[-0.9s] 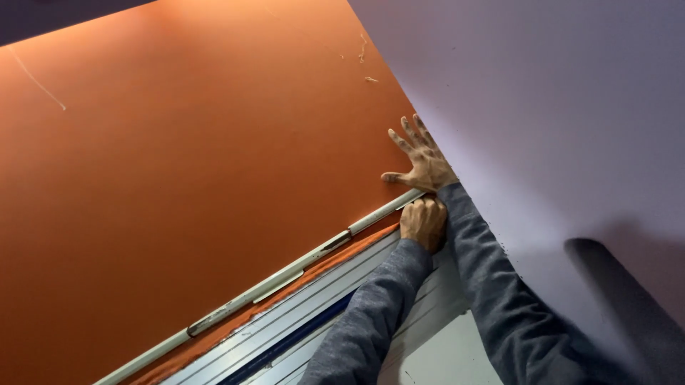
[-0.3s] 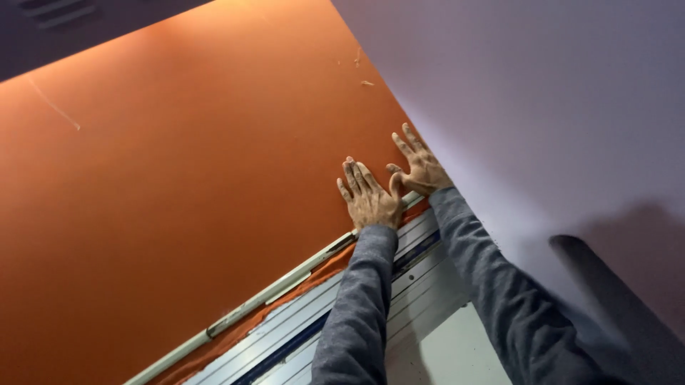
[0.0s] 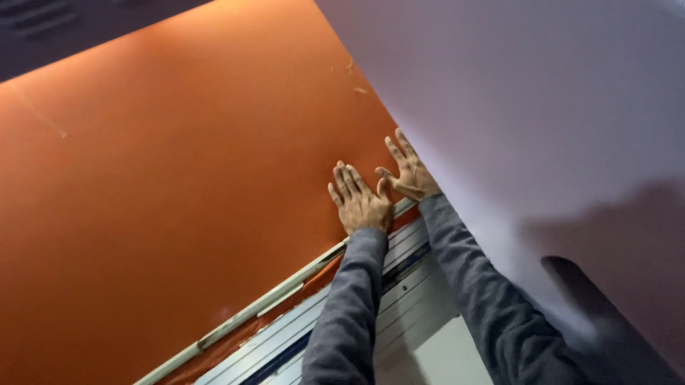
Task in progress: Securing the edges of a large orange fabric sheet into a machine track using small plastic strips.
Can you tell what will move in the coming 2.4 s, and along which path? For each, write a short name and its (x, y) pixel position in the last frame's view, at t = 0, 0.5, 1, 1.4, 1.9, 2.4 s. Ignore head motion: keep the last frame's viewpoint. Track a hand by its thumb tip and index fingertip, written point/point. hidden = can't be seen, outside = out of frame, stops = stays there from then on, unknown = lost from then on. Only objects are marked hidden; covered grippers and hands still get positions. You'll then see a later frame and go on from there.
left hand: (387, 179)/(350, 168) (377, 179)/(347, 166) (338, 205)/(307, 193) (329, 204)/(300, 191) (273, 249)/(249, 231) (228, 279)/(185, 268)
right hand: (378, 173)/(387, 139) (374, 155)/(390, 124) (381, 157)/(396, 131) (334, 193)/(349, 163) (294, 223)/(310, 189) (288, 229)/(302, 190)

